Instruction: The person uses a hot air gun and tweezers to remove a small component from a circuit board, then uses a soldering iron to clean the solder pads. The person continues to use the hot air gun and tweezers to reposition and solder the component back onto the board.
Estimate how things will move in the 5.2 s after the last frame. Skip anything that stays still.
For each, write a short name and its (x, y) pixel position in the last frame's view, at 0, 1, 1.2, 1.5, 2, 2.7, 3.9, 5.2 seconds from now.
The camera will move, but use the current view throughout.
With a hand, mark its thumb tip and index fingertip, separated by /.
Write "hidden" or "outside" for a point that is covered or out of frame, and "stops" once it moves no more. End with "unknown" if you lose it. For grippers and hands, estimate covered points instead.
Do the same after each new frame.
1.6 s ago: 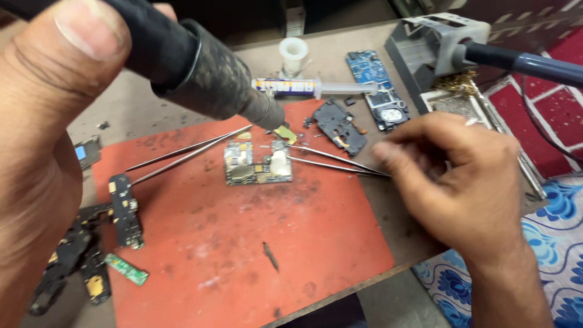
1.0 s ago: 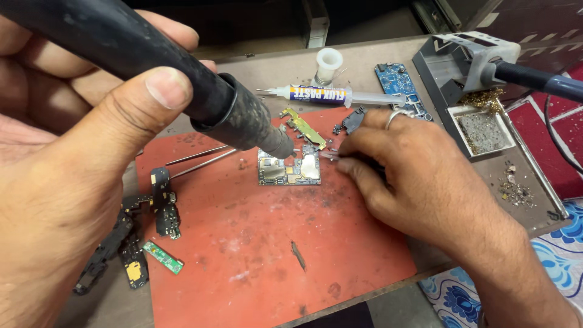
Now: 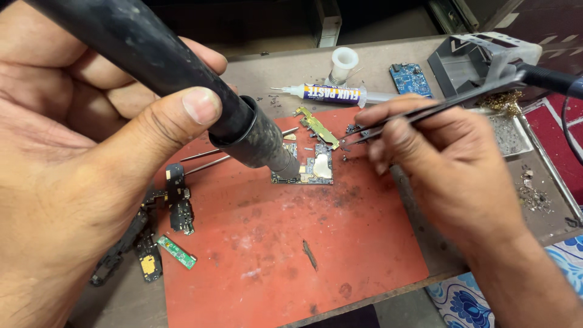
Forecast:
black hot air gun: (193, 80) (184, 78) (183, 78) (184, 80) (182, 79) (185, 77) (186, 82) (188, 67)
metal tweezers: (428, 109) (386, 153) (386, 152) (386, 153) (386, 153) (383, 155) (381, 155) (382, 159)
right hand: (390, 125)/(370, 123) (355, 169)/(366, 150) (353, 170)/(367, 152) (353, 169)/(366, 152) (356, 167)/(367, 152) (350, 173)/(361, 150) (348, 171)/(357, 152) (350, 175)/(362, 159)

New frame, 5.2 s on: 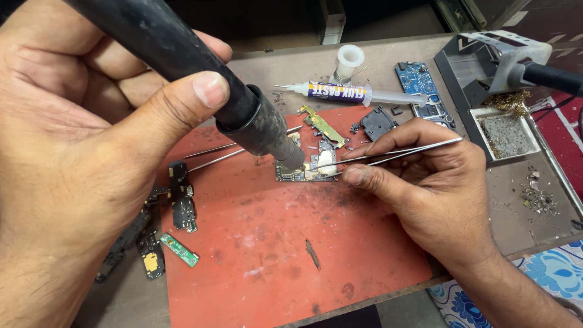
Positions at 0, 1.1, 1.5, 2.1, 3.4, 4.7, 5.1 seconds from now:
left hand: (213, 77)/(179, 36) (213, 80)/(184, 46) (218, 77)/(183, 43) (212, 85)/(183, 43) (218, 84)/(195, 52) (218, 84)/(191, 57) (218, 85)/(192, 59)

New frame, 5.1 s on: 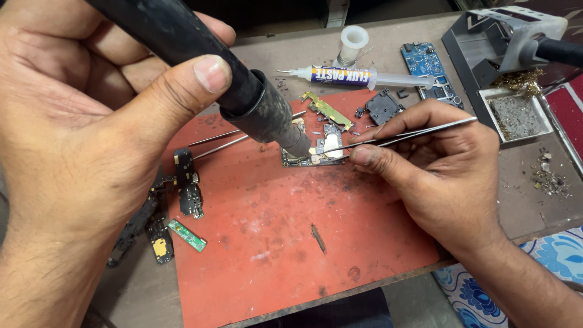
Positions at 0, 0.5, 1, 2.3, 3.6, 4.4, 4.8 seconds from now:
left hand: (218, 61)/(190, 33) (221, 60)/(187, 28) (222, 53)/(196, 21) (218, 62)/(191, 27) (214, 61)/(181, 21) (218, 69)/(196, 36) (218, 70)/(199, 36)

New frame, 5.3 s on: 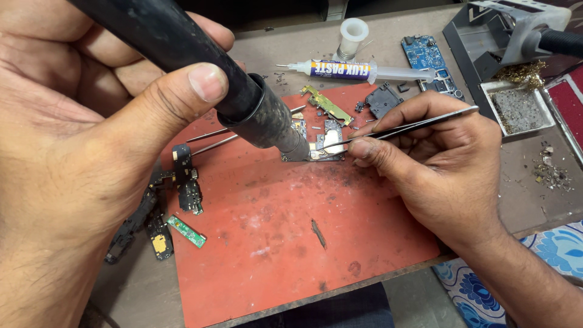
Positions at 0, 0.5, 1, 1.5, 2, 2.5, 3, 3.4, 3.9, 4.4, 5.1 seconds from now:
black hot air gun: (196, 52) (197, 53) (195, 49) (196, 49) (195, 49) (193, 46) (195, 48) (196, 49) (194, 47) (197, 50) (199, 33)
left hand: (214, 65)/(194, 34) (214, 67)/(194, 36) (211, 61)/(185, 26) (213, 65)/(188, 27) (213, 63)/(189, 29) (211, 63)/(187, 28) (212, 61)/(191, 29) (213, 65)/(194, 31) (209, 62)/(185, 26) (214, 64)/(194, 32) (213, 51)/(183, 7)

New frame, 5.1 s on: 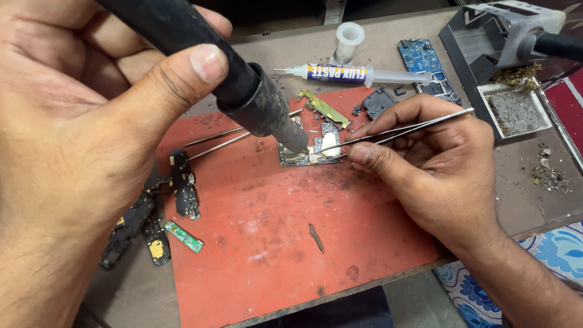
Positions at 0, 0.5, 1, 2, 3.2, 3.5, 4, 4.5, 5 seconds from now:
black hot air gun: (199, 38) (203, 25) (200, 18) (204, 20) (200, 21) (202, 24) (202, 26) (206, 29) (214, 34)
left hand: (212, 55)/(182, 14) (215, 31)/(195, 0) (211, 26)/outside (215, 30)/outside (217, 25)/outside (215, 33)/(197, 3) (215, 36)/(198, 6) (220, 42)/(202, 2) (230, 50)/(203, 5)

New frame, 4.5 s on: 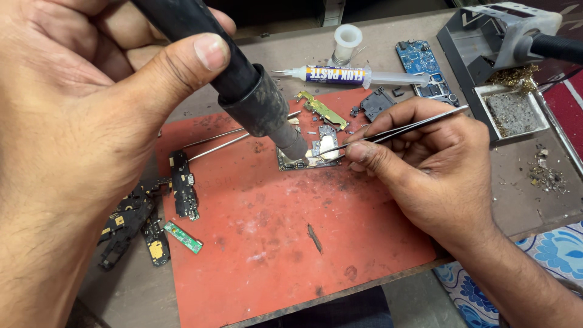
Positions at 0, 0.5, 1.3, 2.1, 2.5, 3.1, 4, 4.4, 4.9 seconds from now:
black hot air gun: (202, 30) (210, 35) (214, 38) (214, 39) (215, 39) (211, 39) (206, 36) (206, 35) (202, 31)
left hand: (216, 43)/(198, 3) (226, 51)/(199, 6) (229, 55)/(198, 5) (233, 58)/(200, 12) (232, 59)/(201, 11) (228, 59)/(200, 6) (224, 59)/(193, 9) (224, 56)/(192, 6) (220, 51)/outside

